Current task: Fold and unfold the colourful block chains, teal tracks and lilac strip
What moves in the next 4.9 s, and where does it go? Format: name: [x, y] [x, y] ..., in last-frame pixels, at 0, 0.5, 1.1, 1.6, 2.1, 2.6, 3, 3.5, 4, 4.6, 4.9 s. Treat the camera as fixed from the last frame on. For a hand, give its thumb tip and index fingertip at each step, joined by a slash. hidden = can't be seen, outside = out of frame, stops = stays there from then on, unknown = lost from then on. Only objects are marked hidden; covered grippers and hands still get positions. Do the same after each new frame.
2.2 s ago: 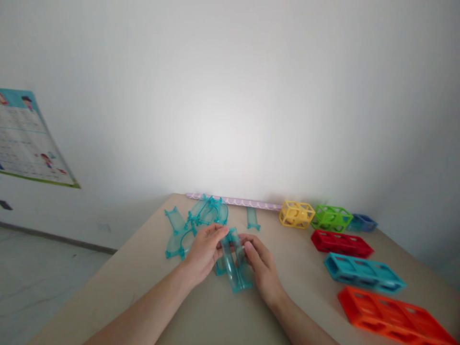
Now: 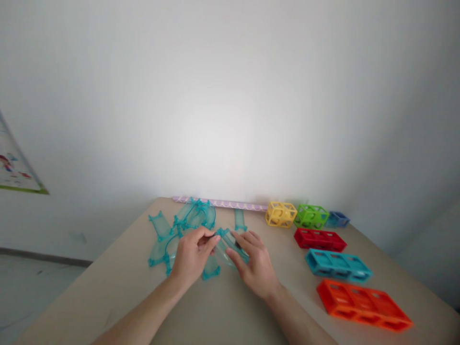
curved teal track pair: [230, 246] [232, 247] [251, 234] [273, 237] [279, 235] [279, 241] stops
straight teal track: [240, 219] [240, 219] [240, 219] [240, 219] [240, 219] [242, 223] [242, 224] [241, 218] [243, 211] [267, 196] [262, 198]
left hand: [220, 239]/[217, 242] [221, 240]/[219, 238] [223, 246]/[224, 238] [219, 242]/[223, 237] [218, 241]/[222, 240] [211, 248]/[216, 250] [212, 248]/[217, 249] [213, 249]/[218, 250] stops
right hand: [230, 251]/[228, 235] [234, 251]/[226, 237] [258, 240]/[247, 233] [255, 243]/[259, 229] [265, 236]/[265, 224] [241, 244]/[237, 229] [246, 239]/[239, 233] [243, 226]/[241, 223] [253, 212]/[254, 218] [277, 198]/[276, 204] [272, 200]/[273, 203]

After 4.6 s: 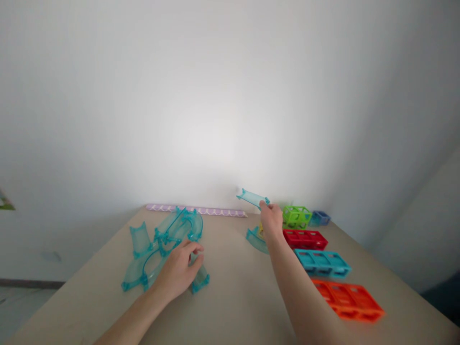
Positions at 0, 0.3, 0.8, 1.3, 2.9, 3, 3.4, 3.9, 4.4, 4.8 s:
straight teal track: [252, 198] [248, 201] [245, 198] [155, 229] [187, 244] [186, 244] [188, 242] [200, 242] [232, 260] [238, 265]
straight teal track: [199, 276] [199, 276] [199, 276] [189, 257] [195, 245] [194, 245] [195, 243] [204, 245] [234, 265] [240, 271]
left hand: [201, 253]/[204, 253] [201, 254]/[205, 253] [202, 245]/[203, 246] [170, 218]/[175, 218] unknown
right hand: [262, 199]/[262, 205] [258, 202]/[259, 205] [253, 197]/[255, 201] [184, 272]/[189, 245] [196, 248]/[192, 232] [196, 248]/[191, 233] [199, 250]/[201, 231] [209, 250]/[203, 236] [225, 271]/[216, 262] [230, 276]/[222, 270]

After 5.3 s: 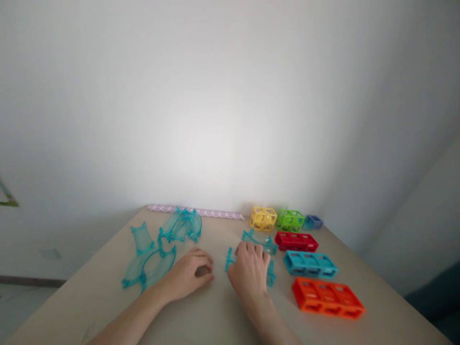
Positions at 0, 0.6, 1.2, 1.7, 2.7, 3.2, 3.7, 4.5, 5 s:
straight teal track: [250, 265] [247, 263] [252, 262] [253, 260] [256, 258] stops
straight teal track: [142, 237] [142, 237] [142, 237] [142, 237] [136, 229] [202, 242] [205, 252] [217, 244] [227, 243]
straight teal track: [170, 223] [170, 223] [170, 223] [170, 223] [170, 223] [170, 223] [169, 224] [187, 214] [196, 220]
left hand: [212, 276]/[212, 276] [209, 271]/[212, 274] [210, 270]/[212, 274] [208, 271]/[211, 275] [140, 230]/[140, 225] [200, 241]/[202, 238] [173, 230]/[168, 223] [184, 232]/[186, 230] [197, 239]/[202, 235]
right hand: [244, 260]/[240, 253] [245, 237]/[249, 238] [237, 247]/[250, 231] [246, 247]/[267, 236] [207, 271]/[196, 262] [202, 262]/[201, 249] [205, 258]/[200, 259] [216, 249]/[212, 254] [224, 244]/[218, 250]

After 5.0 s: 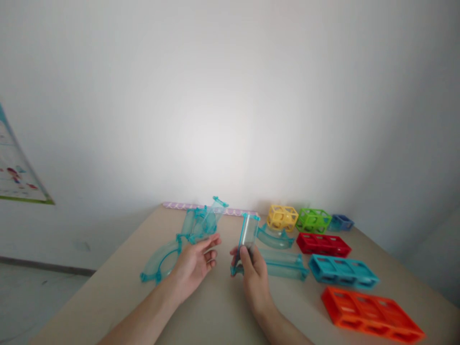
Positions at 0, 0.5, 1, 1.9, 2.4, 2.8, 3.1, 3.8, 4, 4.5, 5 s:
straight teal track: [245, 244] [244, 249] [240, 254] [234, 263] [228, 283] [228, 284] [226, 279] [227, 282] [226, 283] [240, 289] [239, 280]
straight teal track: [211, 219] [222, 246] [219, 254] [224, 264] [214, 284] [215, 284] [215, 281] [216, 283] [215, 285] [234, 294] [236, 288]
left hand: [213, 239]/[217, 235] [217, 242]/[225, 255] [223, 252]/[217, 257] [225, 248]/[218, 260] [217, 237]/[216, 244] [216, 238]/[215, 246] [213, 234]/[214, 242] [214, 237]/[215, 243] [215, 237]/[216, 243] [222, 249]/[223, 240] [231, 265]/[225, 269]
right hand: [242, 246]/[235, 252] [239, 250]/[240, 264] [234, 256]/[234, 269] [232, 249]/[235, 266] [225, 260]/[225, 282] [225, 258]/[224, 285] [240, 252]/[237, 251] [258, 238]/[268, 230] [258, 238]/[267, 230] [227, 271]/[228, 240] [244, 296]/[228, 268]

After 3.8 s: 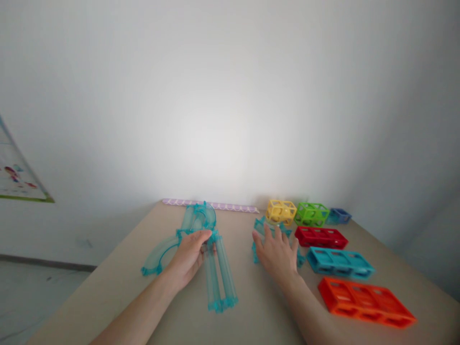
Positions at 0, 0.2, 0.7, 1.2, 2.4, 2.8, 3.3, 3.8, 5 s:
straight teal track: [225, 274] [225, 275] [238, 280] [237, 272] [278, 281] [275, 281] [275, 280] [289, 284] [288, 278]
straight teal track: [214, 275] [214, 277] [232, 285] [234, 280] [278, 290] [273, 289] [273, 288] [291, 292] [288, 285]
left hand: [213, 231]/[214, 237] [214, 231]/[215, 238] [220, 242]/[221, 234] [229, 259]/[224, 262] [221, 244]/[220, 250] [220, 244]/[219, 248] [219, 243]/[218, 248] [220, 244]/[218, 249] [195, 229]/[197, 230]
right hand: [256, 233]/[267, 224] [257, 232]/[266, 224] [225, 264]/[227, 234] [242, 288]/[227, 261] [241, 260]/[243, 255] [255, 250]/[261, 252] [254, 247]/[264, 240] [252, 261]/[255, 229] [243, 262]/[229, 241]

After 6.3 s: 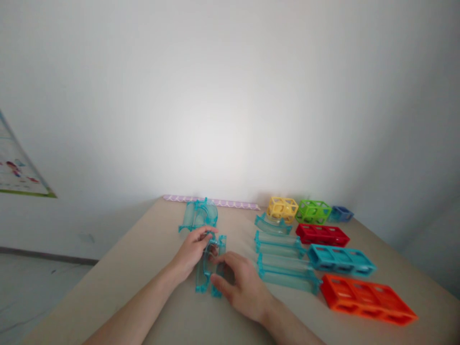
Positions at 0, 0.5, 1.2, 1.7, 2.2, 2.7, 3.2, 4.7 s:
curved teal track: [203, 265] [209, 252] [208, 256] [207, 251] [223, 242] [221, 245] [221, 261] [305, 321]
curved teal track: [218, 265] [217, 254] [216, 259] [215, 253] [229, 241] [227, 245] [226, 258] [311, 311]
left hand: [217, 233]/[218, 230] [217, 228]/[217, 231] [214, 229]/[217, 233] [212, 225]/[213, 225] [224, 243]/[220, 226] [213, 239]/[211, 242] [211, 266]/[205, 270] [193, 224]/[191, 216]
right hand: [215, 278]/[212, 266] [217, 268]/[219, 247] [210, 286]/[212, 254] [218, 281]/[214, 251] [229, 273]/[211, 256] [226, 276]/[212, 264] [228, 279]/[216, 251] [168, 332]/[171, 331]

